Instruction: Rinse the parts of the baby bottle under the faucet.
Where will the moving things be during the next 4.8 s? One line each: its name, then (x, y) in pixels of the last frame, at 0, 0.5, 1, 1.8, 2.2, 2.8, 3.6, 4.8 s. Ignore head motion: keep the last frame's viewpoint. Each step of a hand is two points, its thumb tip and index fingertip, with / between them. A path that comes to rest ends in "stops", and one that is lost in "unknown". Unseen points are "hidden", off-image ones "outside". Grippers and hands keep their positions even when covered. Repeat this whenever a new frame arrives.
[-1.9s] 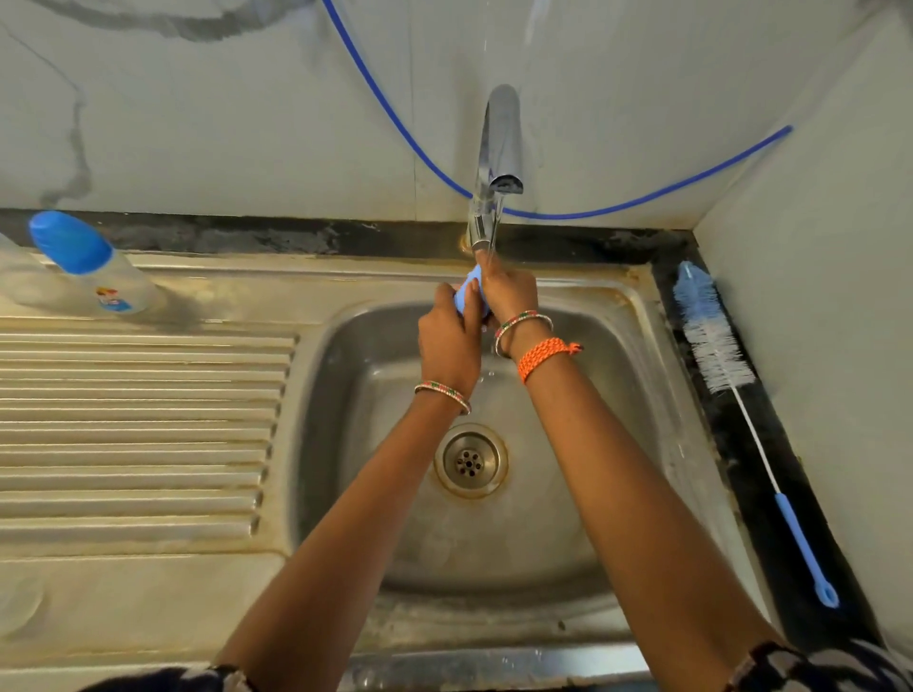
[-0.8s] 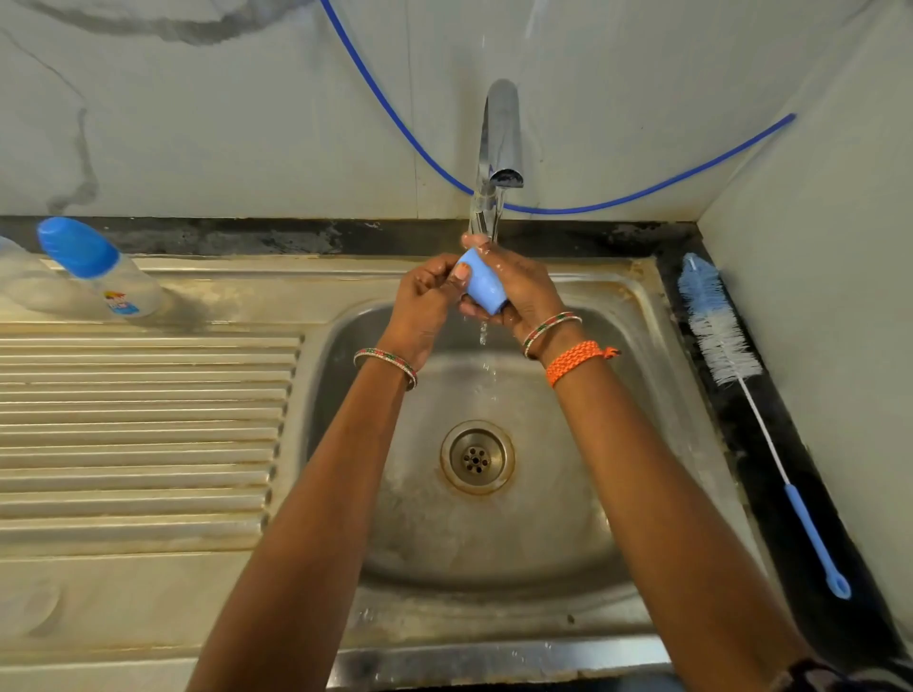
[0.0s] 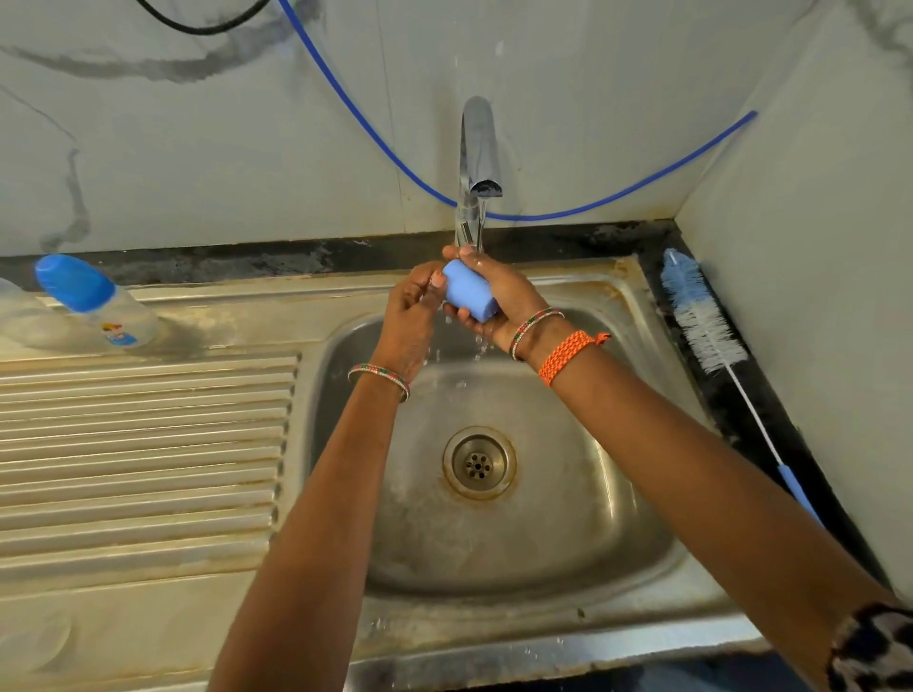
light blue flat-topped bottle cap: (469, 290) (468, 270) (469, 307) (464, 290) (467, 290) (467, 304) (478, 304) (466, 313)
left hand: (446, 273)/(462, 270) (461, 282)/(467, 278) (463, 322)/(479, 312) (447, 298)/(467, 286) (455, 273)/(486, 279) (442, 333)/(459, 333) (397, 354)/(418, 348) (437, 335)/(445, 327)
right hand: (466, 253)/(445, 261) (464, 273)/(460, 231) (457, 267)/(448, 271) (451, 263)/(450, 281) (480, 254)/(469, 283) (443, 309)/(474, 274) (451, 302)/(467, 295) (482, 303)/(461, 316)

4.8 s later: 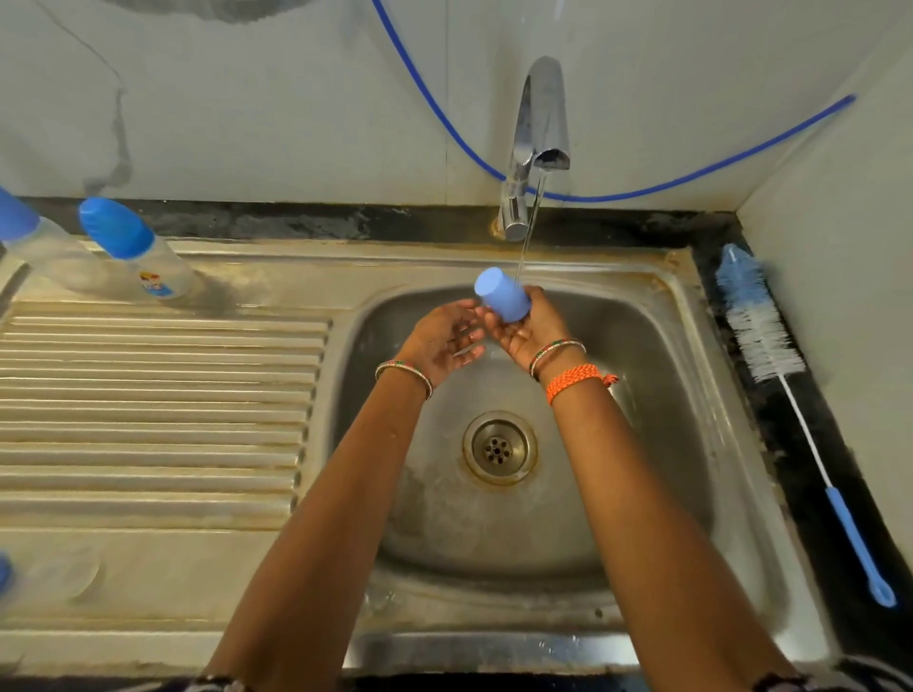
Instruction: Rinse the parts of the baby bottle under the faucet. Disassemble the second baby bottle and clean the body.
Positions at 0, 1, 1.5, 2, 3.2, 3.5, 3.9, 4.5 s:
light blue flat-topped bottle cap: (502, 294) (508, 301) (528, 266) (466, 319) (179, 574) stops
left hand: (473, 314)/(482, 306) (447, 339)/(457, 336) (512, 277)/(529, 294) (460, 367)/(455, 315) (442, 342)/(452, 331) (513, 318)/(524, 306) (519, 297)/(518, 287) (371, 340)/(356, 340)
right hand: (522, 285)/(499, 297) (486, 310)/(498, 300) (553, 275)/(517, 287) (442, 321)/(464, 295) (507, 335)/(505, 338) (514, 242)/(538, 260) (509, 195)/(515, 248) (491, 368)/(489, 375)

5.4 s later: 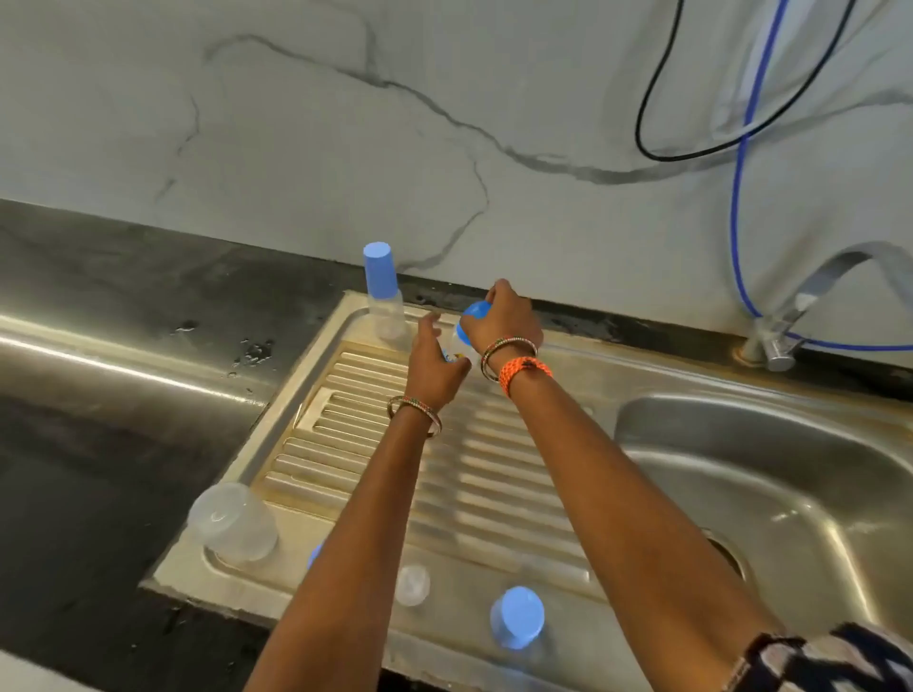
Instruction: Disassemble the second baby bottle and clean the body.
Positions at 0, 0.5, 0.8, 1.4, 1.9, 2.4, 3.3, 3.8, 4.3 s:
small clear printed baby bottle body: (459, 347) (610, 419) (721, 522) (651, 491) (672, 522) (690, 554) (832, 507) (854, 512) (873, 529)
dark blue domed bottle cap: (476, 314) (713, 410) (886, 505) (873, 523) (790, 654) (798, 681) stops
small blue bottle collar ring: (465, 331) (649, 408) (773, 491) (679, 459) (698, 507) (713, 535) (853, 467) hidden hidden
clear silicone bottle nipple: hidden hidden hidden (728, 460) (744, 514) (758, 537) outside outside outside
left hand: (463, 364)/(438, 320) (647, 460)/(629, 393) (787, 562)/(775, 518) (686, 484)/(662, 476) (697, 507)/(695, 513) (702, 535)/(712, 550) (826, 470)/(821, 493) (860, 491)/(854, 488) (883, 522)/(869, 496)
right hand: (467, 314)/(488, 300) (685, 384)/(681, 414) (831, 477)/(849, 513) (851, 524)/(850, 488) (779, 645)/(780, 621) (755, 630)/(762, 625) (912, 467)/(868, 483) outside/(872, 471) outside/(891, 490)

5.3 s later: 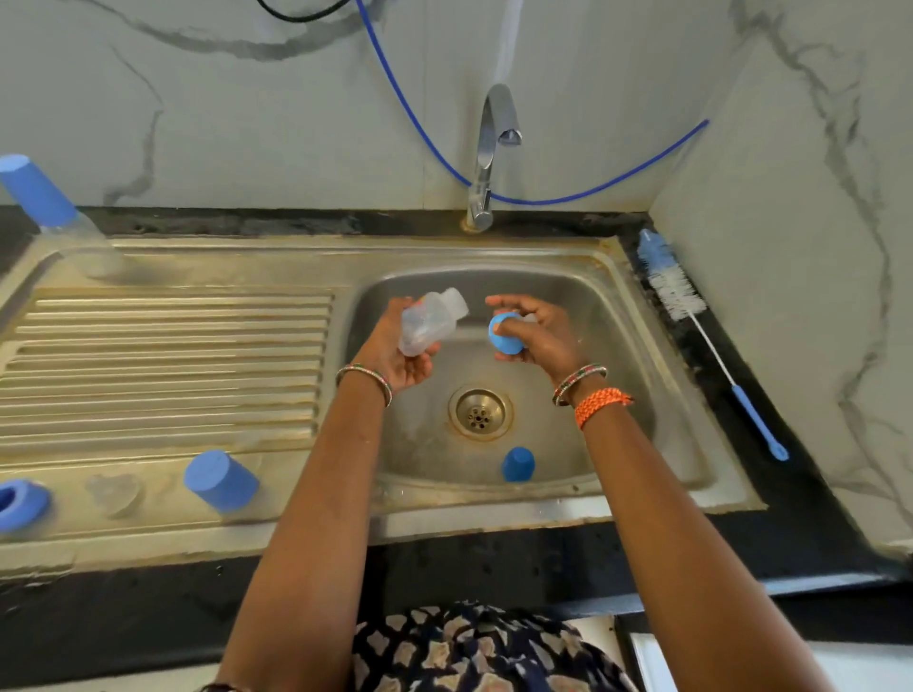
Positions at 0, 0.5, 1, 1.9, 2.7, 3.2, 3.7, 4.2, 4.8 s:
small clear printed baby bottle body: (431, 321) (426, 390) (442, 460) stops
small blue bottle collar ring: (505, 332) hidden hidden (466, 303) (423, 245) (386, 261) (390, 244) (398, 237) (405, 252)
clear silicone bottle nipple: (528, 320) hidden hidden (484, 278) (448, 245) (419, 252) (423, 238) (429, 223) (432, 247)
left hand: (419, 303)/(439, 332) (389, 312)/(382, 322) (376, 346)/(396, 349) (459, 287)/(472, 278) (408, 240)/(422, 225) (378, 262)/(397, 249) (386, 254)/(388, 219) (391, 239)/(399, 214) (403, 243)/(417, 229)
right hand: (496, 327)/(487, 306) (439, 384)/(446, 382) (455, 457)/(436, 439) (456, 278)/(454, 275) (451, 240)/(442, 224) (404, 251)/(402, 233) (411, 227)/(407, 233) (424, 222)/(421, 210) (420, 237)/(425, 219)

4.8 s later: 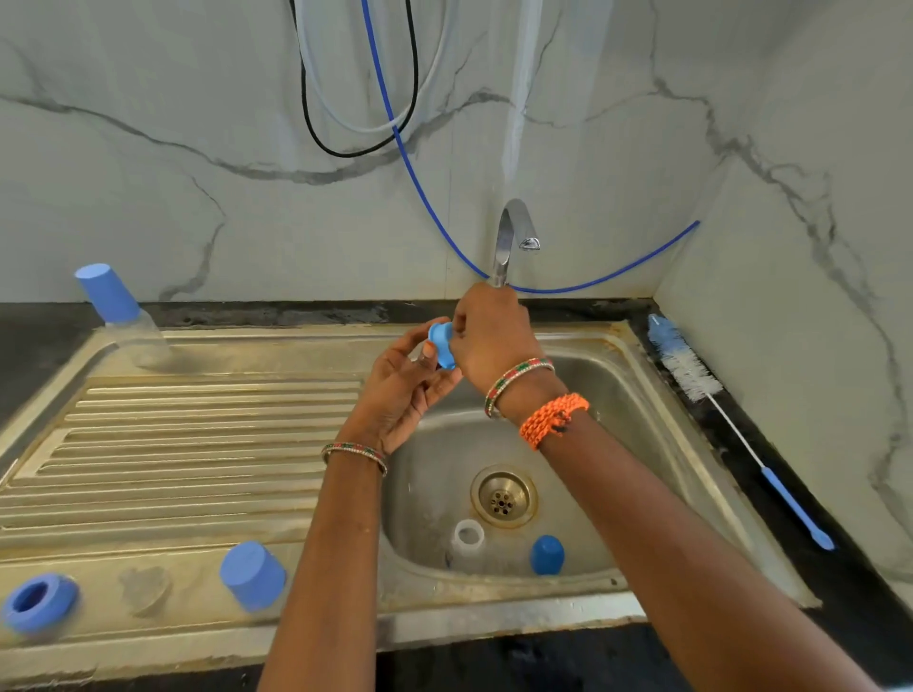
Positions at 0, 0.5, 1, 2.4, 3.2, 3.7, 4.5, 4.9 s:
small blue bottle collar ring: (442, 345) (439, 364) (443, 359) (441, 359) (447, 380) (448, 484) (449, 494) (449, 494)
clear silicone bottle nipple: (466, 338) (466, 353) hidden hidden (429, 388) (439, 418) (458, 443) (467, 455)
left hand: (446, 340)/(451, 324) (426, 349)/(450, 359) (429, 345)/(459, 358) (448, 369)/(438, 341) (437, 384)/(438, 367) (435, 403)/(429, 408) (428, 432)/(435, 419) (440, 429)/(449, 418)
right hand: (456, 331)/(460, 315) (454, 362)/(448, 339) (456, 343)/(445, 336) (452, 347)/(446, 341) (445, 370)/(453, 366) (448, 495)/(445, 472) (469, 437)/(462, 441) (489, 451)/(475, 445)

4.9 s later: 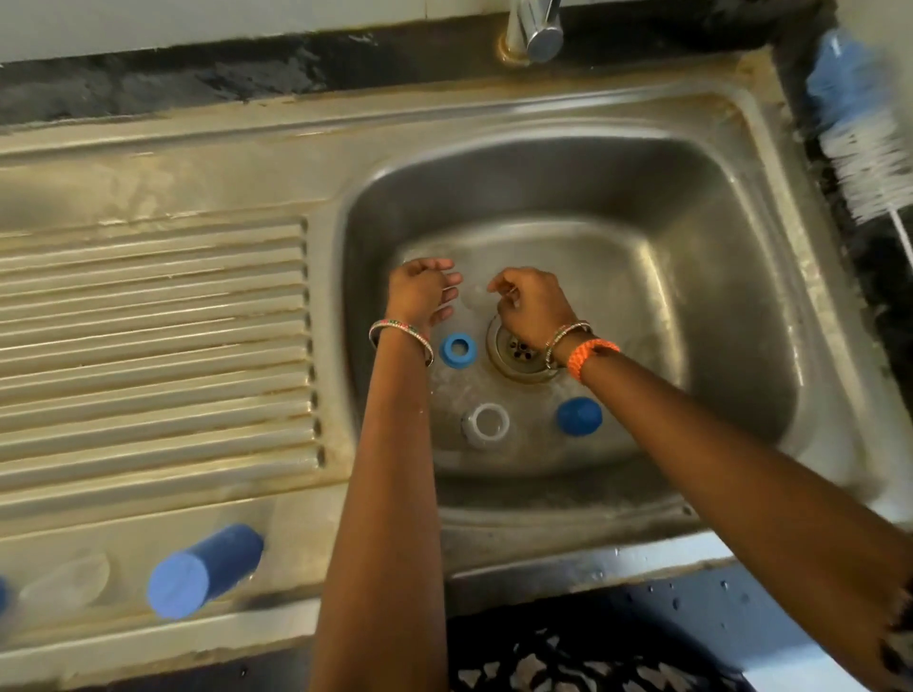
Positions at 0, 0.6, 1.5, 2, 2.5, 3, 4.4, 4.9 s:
small clear printed baby bottle body: (486, 424) (484, 423) (643, 330) (753, 289) (751, 281) (531, 140) (315, 147) (402, 161)
blue and white bottle brush: (882, 185) (882, 185) (882, 185) (827, 224) (830, 161) (702, 126) (661, 239) (683, 191)
left hand: (440, 281)/(453, 266) (447, 297)/(460, 299) (652, 289)/(658, 328) (777, 242)/(776, 289) (781, 234)/(784, 279) (529, 51)/(561, 91) (283, 83)/(284, 122) (422, 96)/(355, 127)
right hand: (511, 300)/(490, 290) (486, 434)/(472, 391) (872, 314)/(876, 318) outside outside (906, 209)/outside (778, 328)/(778, 345) (886, 307)/(849, 299)

